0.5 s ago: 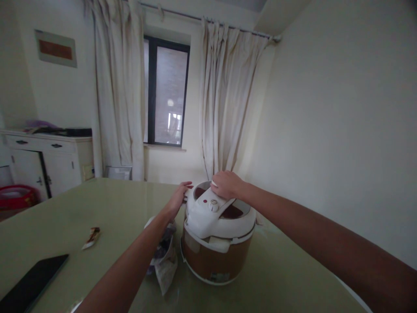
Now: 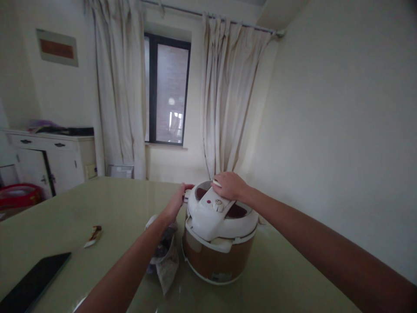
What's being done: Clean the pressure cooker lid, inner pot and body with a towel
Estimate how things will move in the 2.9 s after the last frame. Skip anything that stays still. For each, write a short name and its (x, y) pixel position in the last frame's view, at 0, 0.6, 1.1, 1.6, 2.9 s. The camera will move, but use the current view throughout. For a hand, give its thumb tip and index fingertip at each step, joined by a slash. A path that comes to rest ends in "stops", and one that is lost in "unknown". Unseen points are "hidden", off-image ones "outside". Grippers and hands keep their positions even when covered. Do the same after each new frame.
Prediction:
white pressure cooker lid: (222, 211) (228, 211) (234, 216) stops
gray and cream patterned towel: (165, 255) (163, 251) (162, 272) (199, 244) (186, 199)
left hand: (186, 183)/(194, 187) (166, 257)/(168, 234) (153, 244)/(148, 231) (177, 179)/(185, 173) (209, 219)/(208, 206)
right hand: (212, 184)/(216, 184) (211, 183)/(215, 184) (210, 183)/(213, 182) (215, 171)/(209, 166) (181, 200)/(183, 196)

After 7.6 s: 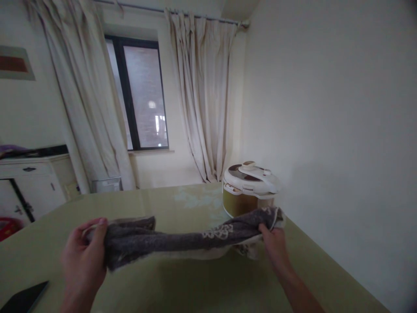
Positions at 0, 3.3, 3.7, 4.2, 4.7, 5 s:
gray and cream patterned towel: (190, 241) (181, 242) (185, 262) (188, 258) (202, 246) (209, 248)
left hand: (111, 221)/(106, 222) (134, 257)/(138, 255) (147, 251)/(150, 248) (152, 262)/(146, 260) (151, 232)/(149, 229) (200, 252)/(198, 241)
right hand: (261, 223)/(261, 213) (240, 217)/(236, 218) (220, 219)/(218, 220) outside/(160, 287) (184, 250)/(183, 241) (228, 240)/(224, 227)

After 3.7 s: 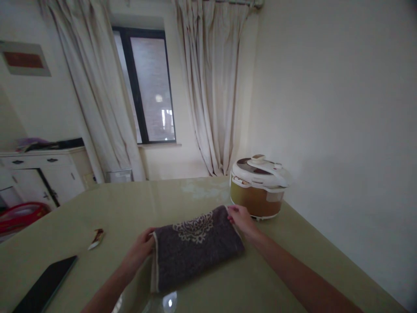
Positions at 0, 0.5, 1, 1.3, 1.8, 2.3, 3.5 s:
gray and cream patterned towel: (196, 247) (198, 244) (212, 233) (219, 236) (180, 218) (156, 221) (167, 220)
left hand: (159, 236)/(162, 234) (164, 246)/(159, 244) (163, 219)/(161, 216) (209, 239)/(207, 229) (181, 233)/(184, 220) (167, 231)/(162, 218) (242, 181)/(238, 189)
right hand: (228, 210)/(226, 211) (166, 306)/(173, 268) (195, 237)/(193, 228) (236, 230)/(232, 218) (270, 212)/(269, 212) (286, 200)/(281, 194) unknown

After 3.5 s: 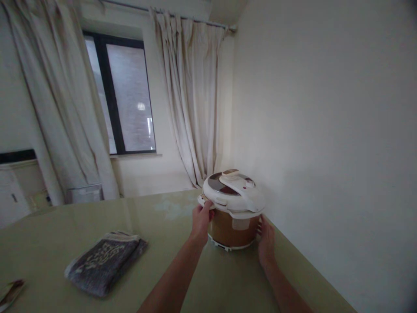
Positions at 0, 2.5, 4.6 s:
white pressure cooker lid: (233, 191) (86, 226) (86, 226)
brown pressure cooker body: (233, 228) (115, 284) (115, 284)
gray and cream patterned towel: (108, 262) (47, 266) (78, 257)
left hand: (214, 198)/(211, 207) (50, 244)/(32, 267) unknown

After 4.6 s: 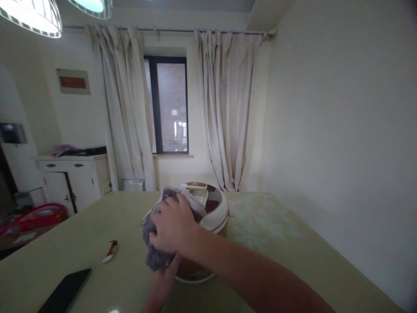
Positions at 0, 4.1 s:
gray and cream patterned towel: (166, 230) (186, 231)
right hand: (149, 231)/(157, 215) (194, 260)/(182, 246)

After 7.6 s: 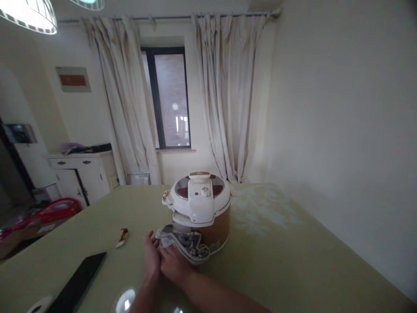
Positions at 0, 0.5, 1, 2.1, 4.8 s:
gray and cream patterned towel: (183, 243) (183, 248) (199, 283) (228, 295) (196, 254)
left hand: (152, 228)/(161, 224) (184, 250)/(166, 238) (200, 287)/(194, 260) (217, 267)/(208, 260) (218, 266)/(207, 245)
right hand: (156, 264)/(157, 255) (197, 269)/(191, 260) (210, 277)/(210, 254) (236, 265)/(231, 249) (230, 186)/(225, 191)

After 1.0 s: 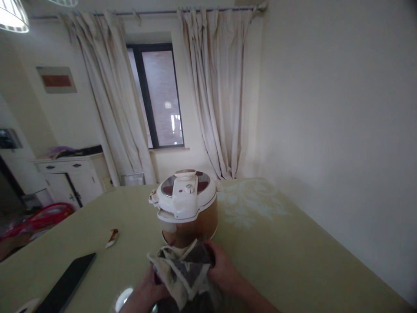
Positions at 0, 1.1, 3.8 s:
gray and cream patterned towel: (184, 274) (211, 283) (183, 248)
left hand: (183, 277)/(180, 254) (200, 259)/(195, 253) (206, 258)/(194, 239)
right hand: (193, 268)/(196, 247) (219, 255)/(216, 241) (218, 182)/(214, 187)

